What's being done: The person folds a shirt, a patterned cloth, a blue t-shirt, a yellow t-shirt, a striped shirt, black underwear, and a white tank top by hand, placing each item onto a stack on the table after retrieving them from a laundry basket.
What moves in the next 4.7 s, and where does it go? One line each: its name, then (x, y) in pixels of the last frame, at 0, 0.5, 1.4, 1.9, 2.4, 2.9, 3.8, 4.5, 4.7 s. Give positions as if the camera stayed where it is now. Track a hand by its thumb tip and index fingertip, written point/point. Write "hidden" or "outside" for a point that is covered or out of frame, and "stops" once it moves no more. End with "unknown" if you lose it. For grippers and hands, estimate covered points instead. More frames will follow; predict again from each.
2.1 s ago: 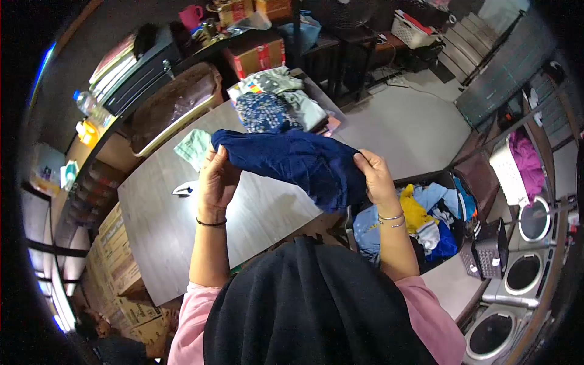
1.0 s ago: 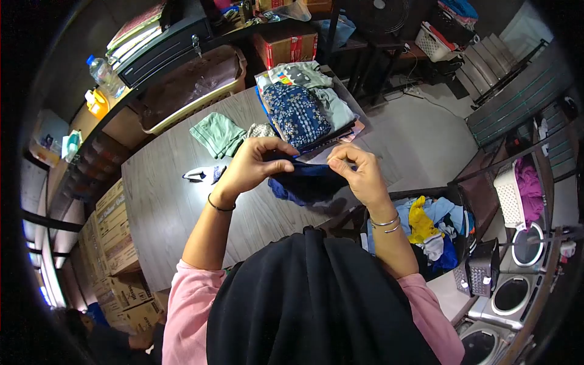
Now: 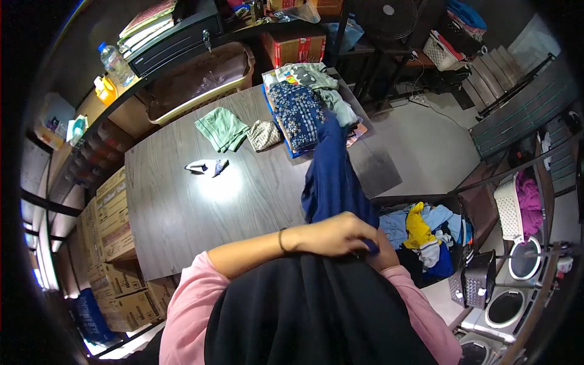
navy Superman t-shirt: (336, 182) (315, 160) (302, 210) (276, 173) (283, 170) (268, 144) (295, 151) (227, 183) (258, 189)
left hand: (360, 252)/(374, 246) (311, 178)/(308, 159) (294, 202)/(297, 181) (187, 161)/(179, 147) (287, 227)/(276, 206) (229, 140)/(233, 134) (256, 143)/(264, 116) (263, 244)/(250, 227) (271, 238)/(268, 221)
right hand: (318, 176)/(315, 176) (301, 180)/(296, 177) (321, 206)/(310, 198) (359, 127)/(357, 122) (299, 224)/(300, 217) (299, 146)/(305, 147) (334, 109)/(336, 97) (300, 119)/(292, 118) (325, 162)/(320, 162)

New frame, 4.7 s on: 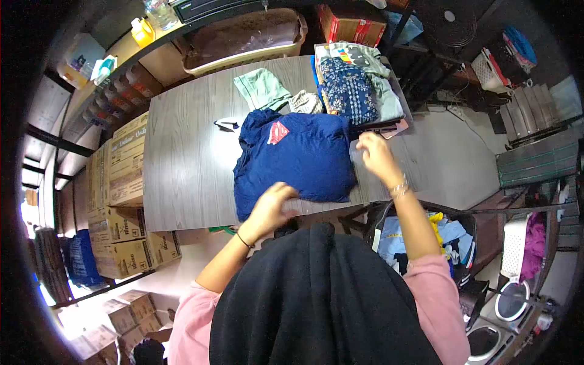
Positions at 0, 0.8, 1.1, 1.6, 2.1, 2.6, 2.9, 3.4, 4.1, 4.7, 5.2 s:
navy Superman t-shirt: (294, 160) (296, 165) (298, 165) (303, 105) (309, 170) (312, 175) (312, 171) (310, 184) (268, 177) (368, 79) (385, 90)
left hand: (295, 214)/(296, 196) (248, 139)/(236, 137) (244, 130)/(239, 132) (208, 81)/(215, 70) (249, 191)/(251, 188) (269, 132)/(265, 123) (258, 133)/(257, 132) (271, 182)/(269, 161) (257, 173)/(262, 177) (355, 89)/(364, 79) (366, 82)/(373, 64)
right hand: (367, 149)/(362, 147) (344, 150)/(359, 142) (356, 148)/(355, 146) (400, 124)/(399, 115) (367, 194)/(367, 188) (366, 148)/(367, 145) (367, 154)/(368, 150) (357, 181)/(366, 180) (282, 176)/(287, 169) (388, 100)/(406, 90) (403, 110)/(410, 99)

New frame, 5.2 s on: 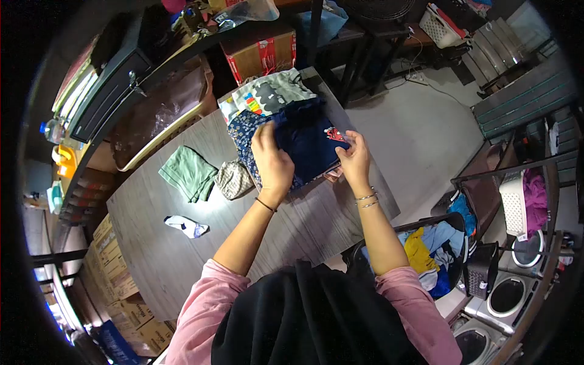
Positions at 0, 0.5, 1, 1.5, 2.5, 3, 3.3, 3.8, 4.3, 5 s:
yellow duck-face t-shirt: (418, 252) (418, 252) (416, 249) (427, 251) (286, 273) (274, 284) (283, 289) (302, 275) (282, 265) (327, 277)
left hand: (276, 148)/(275, 123) (306, 147)/(304, 118) (284, 254)/(295, 236) (354, 285)/(369, 268) (206, 268)/(203, 265) (294, 309)/(264, 288) (250, 281)/(266, 275) (289, 274)/(288, 257) (180, 247)/(192, 240) (317, 345)/(315, 339)
right hand: (342, 148)/(347, 132) (319, 168)/(334, 146) (413, 261)/(420, 258) (435, 253)/(440, 247) (386, 268)/(376, 267) (296, 307)/(278, 299) (322, 306)/(328, 284) (304, 289)/(297, 275) (362, 262)/(359, 263) (313, 256)/(301, 245)

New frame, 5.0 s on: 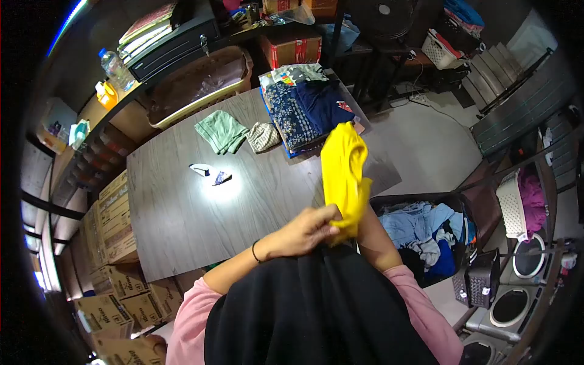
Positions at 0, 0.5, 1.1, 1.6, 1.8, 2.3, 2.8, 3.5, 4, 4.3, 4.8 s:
yellow duck-face t-shirt: (345, 178) (323, 191) (291, 197) (332, 203) (321, 162) (318, 191) (304, 186) (299, 195) (292, 187) (295, 179) (308, 165)
left hand: (338, 234)/(336, 230) (296, 170)/(301, 168) (323, 166)/(318, 154) (258, 228)/(272, 212) (227, 146)/(239, 133) (234, 170)/(231, 165) (245, 225)/(247, 217) (277, 177)/(274, 173) (264, 178)/(245, 167) (254, 181)/(251, 172) (274, 191)/(275, 183)
right hand: (333, 166)/(323, 159) (339, 170)/(324, 162) (309, 171)/(308, 156) (443, 123)/(433, 120) (409, 132)/(409, 125) (389, 167)/(393, 165) (359, 220)/(357, 214) (327, 176)/(329, 175) (325, 181)/(334, 174) (329, 179)/(323, 163) (343, 178)/(342, 174)

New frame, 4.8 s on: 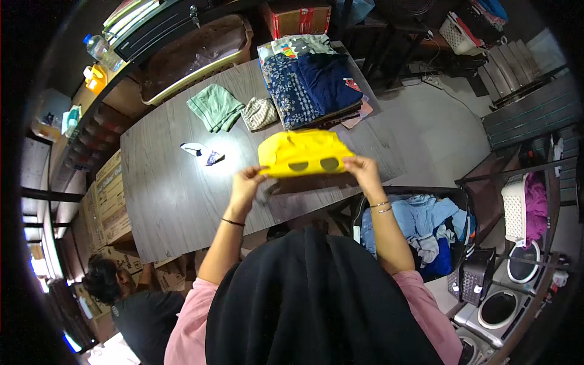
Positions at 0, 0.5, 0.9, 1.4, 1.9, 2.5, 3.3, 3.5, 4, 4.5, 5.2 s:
yellow duck-face t-shirt: (304, 153) (298, 175) (279, 180) (281, 177) (283, 40) (291, 47) (283, 49) stops
black and white striped shirt: (423, 249) (423, 249) (423, 249) (423, 249) hidden hidden (434, 253) (422, 242) (482, 229) (407, 204) (334, 177)
left hand: (266, 176)/(269, 168) (288, 184)/(282, 171) (267, 183)/(258, 175) (271, 181)/(263, 177) (261, 40)/(249, 26) (292, 57)/(291, 43) (385, 198)/(400, 182) (393, 224)/(408, 209) (452, 239)/(456, 230) (406, 171)/(409, 176) (273, 133)/(282, 127)
right hand: (344, 165)/(343, 161) (314, 176)/(317, 159) (286, 206)/(295, 181) (296, 175)/(299, 164) (299, 50)/(303, 37) (309, 57)/(313, 45) (429, 225)/(436, 223) (426, 237)/(431, 239) (521, 213)/(523, 203) (449, 205)/(459, 201) (391, 153)/(395, 159)

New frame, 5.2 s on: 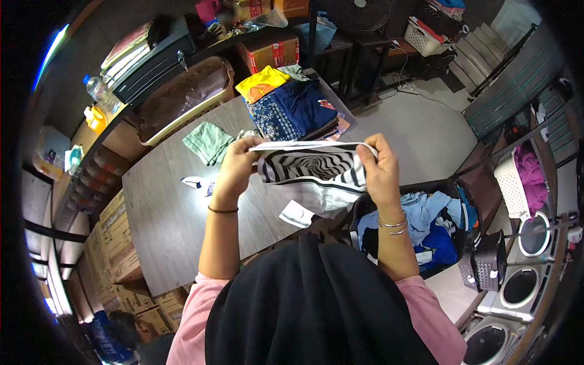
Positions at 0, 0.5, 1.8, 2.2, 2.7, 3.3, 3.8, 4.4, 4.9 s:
black and white striped shirt: (315, 175) (298, 161) (305, 185) (272, 177) (277, 174) (254, 130) (251, 179) (278, 191) (272, 187)
left hand: (261, 151)/(268, 145) (350, 230)/(354, 223) (268, 200)/(280, 191) (181, 161)/(180, 156) (250, 211)/(254, 202) (189, 151)/(193, 139) (265, 244)/(263, 238) (250, 252)/(251, 236) (206, 177)/(223, 178)
right hand: (357, 146)/(362, 151) (306, 155)/(301, 149) (363, 164)/(342, 162) (373, 125)/(373, 121) (326, 200)/(321, 197) (330, 85)/(330, 76) (315, 99)/(325, 103) (324, 229)/(325, 218) (328, 187)/(328, 190)

